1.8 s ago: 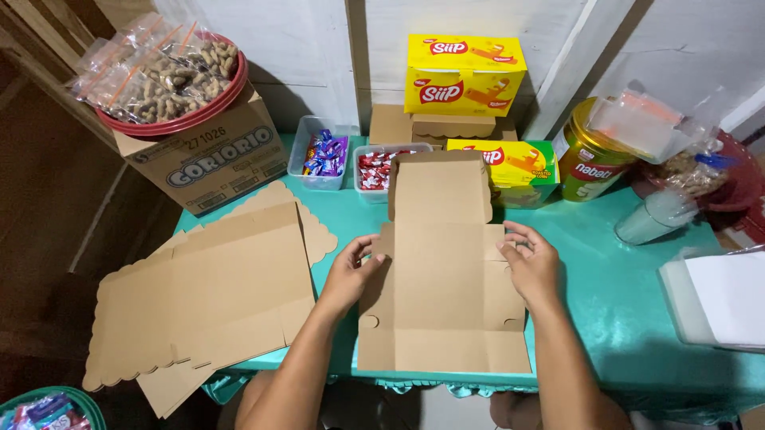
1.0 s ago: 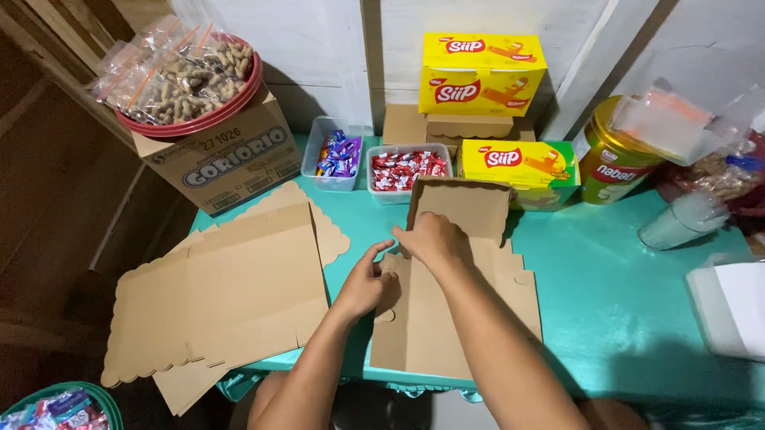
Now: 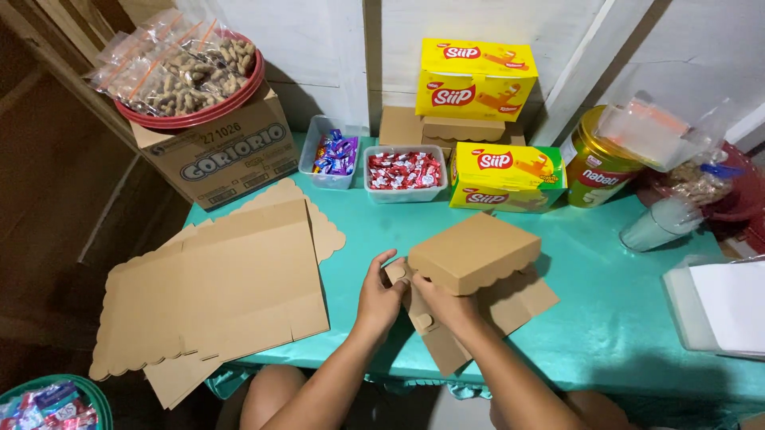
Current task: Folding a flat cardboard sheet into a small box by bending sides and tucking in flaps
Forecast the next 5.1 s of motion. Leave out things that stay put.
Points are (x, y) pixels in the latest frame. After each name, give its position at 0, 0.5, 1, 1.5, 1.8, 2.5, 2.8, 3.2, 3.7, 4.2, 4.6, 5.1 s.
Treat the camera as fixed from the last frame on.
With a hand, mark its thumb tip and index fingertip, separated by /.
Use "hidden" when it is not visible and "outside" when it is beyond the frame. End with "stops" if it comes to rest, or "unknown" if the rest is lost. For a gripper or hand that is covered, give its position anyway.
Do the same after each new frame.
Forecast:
brown cardboard folding box with scalloped lid: (475, 277) (491, 293) (487, 294) (488, 303) (480, 284) (474, 285) (473, 285) stops
left hand: (405, 286)/(395, 251) (424, 318)/(439, 269) (437, 296)/(435, 264) (425, 308)/(437, 269) (418, 268)/(421, 283) (422, 297)/(401, 273) (405, 314)/(399, 304) (411, 297)/(413, 298) (409, 287)/(410, 292) stops
right hand: (427, 276)/(426, 274) (433, 301)/(435, 296) (434, 304)/(439, 290) (431, 309)/(433, 292) (417, 313)/(426, 282) (428, 300)/(428, 293) (435, 300)/(429, 283) (423, 300)/(422, 276) (424, 283)/(426, 282) (426, 290)/(420, 286) (427, 290)/(421, 282) (426, 286)/(416, 280)

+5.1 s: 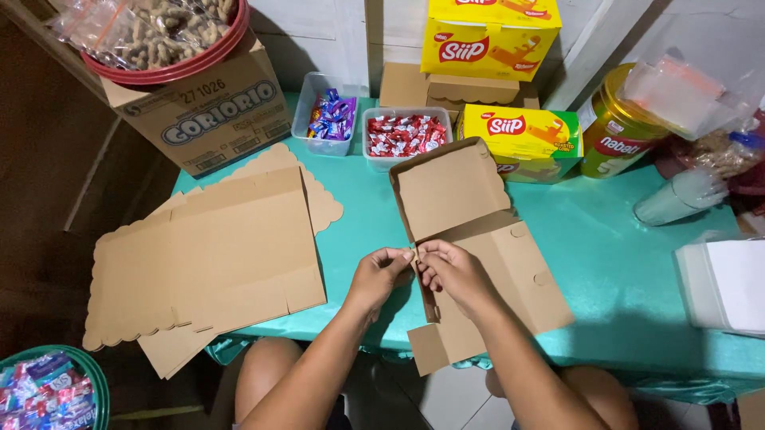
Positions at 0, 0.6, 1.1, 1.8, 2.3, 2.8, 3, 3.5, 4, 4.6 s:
brown cardboard folding box with scalloped lid: (473, 251) (475, 253) (473, 253) (473, 253) (456, 253) (452, 248) (454, 243) (462, 258) (438, 272) (425, 264)
left hand: (407, 255)/(409, 257) (405, 253)/(410, 256) (412, 254)/(412, 262) (412, 253)/(410, 264) (391, 254)/(389, 262) (388, 249)/(388, 259) (391, 248)/(391, 266) (431, 263)/(440, 274) (398, 234)/(425, 252) (412, 250)/(413, 266)
right hand: (426, 258)/(416, 251) (423, 250)/(416, 252) (423, 252)/(418, 252) (420, 257)/(411, 251) (427, 265)/(426, 240) (522, 241)/(550, 202) (526, 241)/(533, 221) (531, 255)/(521, 228) (499, 289)/(480, 272) (469, 271)/(465, 261)

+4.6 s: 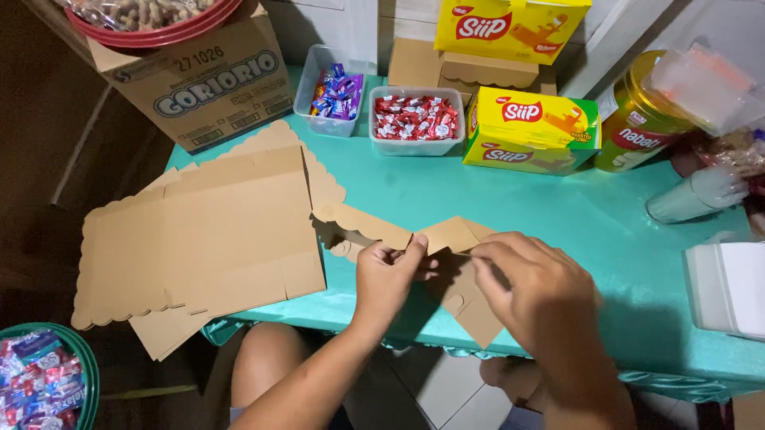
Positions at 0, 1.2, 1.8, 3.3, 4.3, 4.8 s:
brown cardboard folding box with scalloped lid: (436, 257) (438, 260) (451, 266) (470, 261) (444, 265) (434, 251)
left hand: (422, 240)/(422, 258) (425, 244)/(427, 256) (428, 247)/(427, 252) (462, 255)/(463, 255) (441, 257)/(444, 260) (436, 252)/(436, 254)
right hand: (485, 267)/(482, 256) (497, 263)/(489, 248) (510, 251)/(504, 236) (491, 248)/(491, 232) (457, 258)/(454, 246) (450, 273)/(441, 242)

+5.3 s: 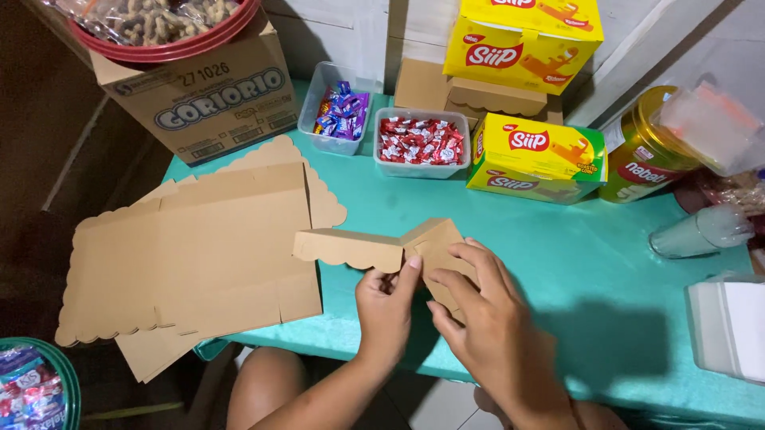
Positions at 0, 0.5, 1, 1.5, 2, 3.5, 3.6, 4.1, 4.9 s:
brown cardboard folding box with scalloped lid: (412, 257) (400, 244) (390, 243) (416, 240) (417, 252) (412, 242) (412, 242) (404, 242) (403, 241)
left hand: (413, 265)/(417, 275) (399, 252)/(405, 263) (372, 238)/(392, 261) (458, 311)/(459, 272) (497, 340)/(486, 318) (438, 281)/(446, 278) (449, 291)/(450, 273) (434, 271)/(443, 273) (440, 280)/(447, 277)
right hand: (437, 311)/(431, 278) (421, 304)/(416, 277) (423, 325)/(417, 256) (454, 277)/(464, 235) (471, 270)/(470, 267) (470, 277)/(470, 264) (467, 279)/(469, 264) (464, 281)/(464, 272) (466, 275)/(468, 263)

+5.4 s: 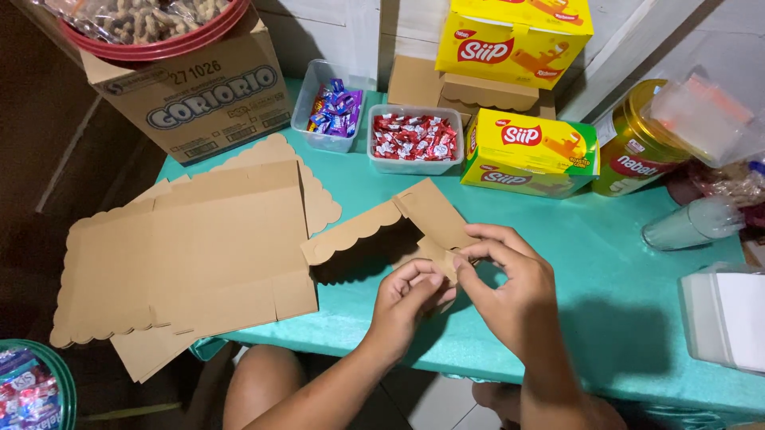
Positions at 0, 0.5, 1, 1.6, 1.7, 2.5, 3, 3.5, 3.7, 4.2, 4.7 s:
brown cardboard folding box with scalloped lid: (398, 236) (396, 237) (394, 238) (397, 235) (398, 235) (392, 229) (391, 230) (398, 228) (420, 220) (449, 210) (459, 214)
left hand: (435, 281)/(444, 275) (435, 276)/(444, 270) (435, 275)/(444, 272) (433, 269)/(443, 263) (432, 268)/(435, 258) (425, 264)/(432, 271) (429, 262)/(431, 284) (426, 261)/(436, 273) (424, 267)/(431, 261) (398, 244)/(388, 233) (397, 233)/(393, 237)
right hand: (460, 267)/(462, 258) (453, 275)/(453, 261) (453, 276)/(455, 267) (446, 276)/(449, 268) (444, 276)/(448, 265) (437, 282)/(447, 259) (435, 283)/(438, 253) (443, 269)/(448, 243) (480, 253)/(485, 229) (514, 240)/(512, 225) (479, 257)/(483, 242)

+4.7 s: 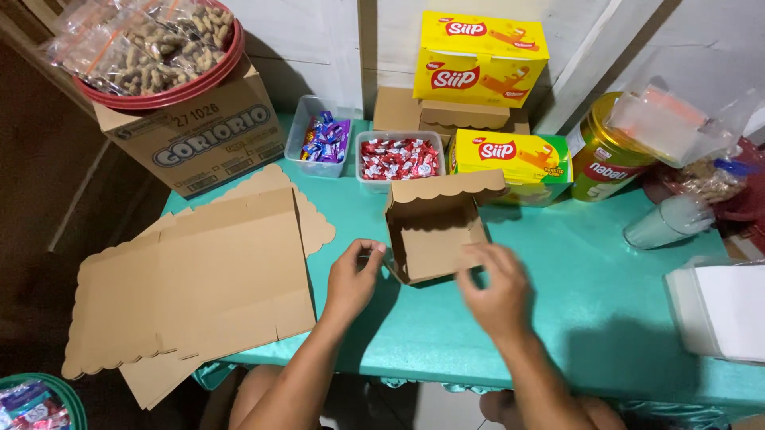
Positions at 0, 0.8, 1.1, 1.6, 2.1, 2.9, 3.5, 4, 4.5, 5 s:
brown cardboard folding box with scalloped lid: (440, 227) (436, 238) (433, 236) (448, 234) (447, 229) (453, 245) (452, 252) (452, 247) (459, 257) (468, 271)
left hand: (383, 249)/(381, 253) (383, 265)/(380, 276) (380, 266)/(378, 273) (400, 284)/(399, 288) (408, 278)/(413, 278) (400, 277)/(403, 278) (409, 284)/(407, 290) (414, 288)/(411, 297) (410, 293)/(416, 281) (426, 305)/(416, 263)
right hand: (462, 266)/(464, 252) (423, 305)/(426, 302) (429, 297)/(440, 307) (429, 275)/(433, 285) (436, 279)/(437, 281) (432, 294)/(425, 290) (433, 296)/(425, 294) (430, 297)/(424, 296) (434, 299)/(420, 274) (437, 298)/(429, 285)

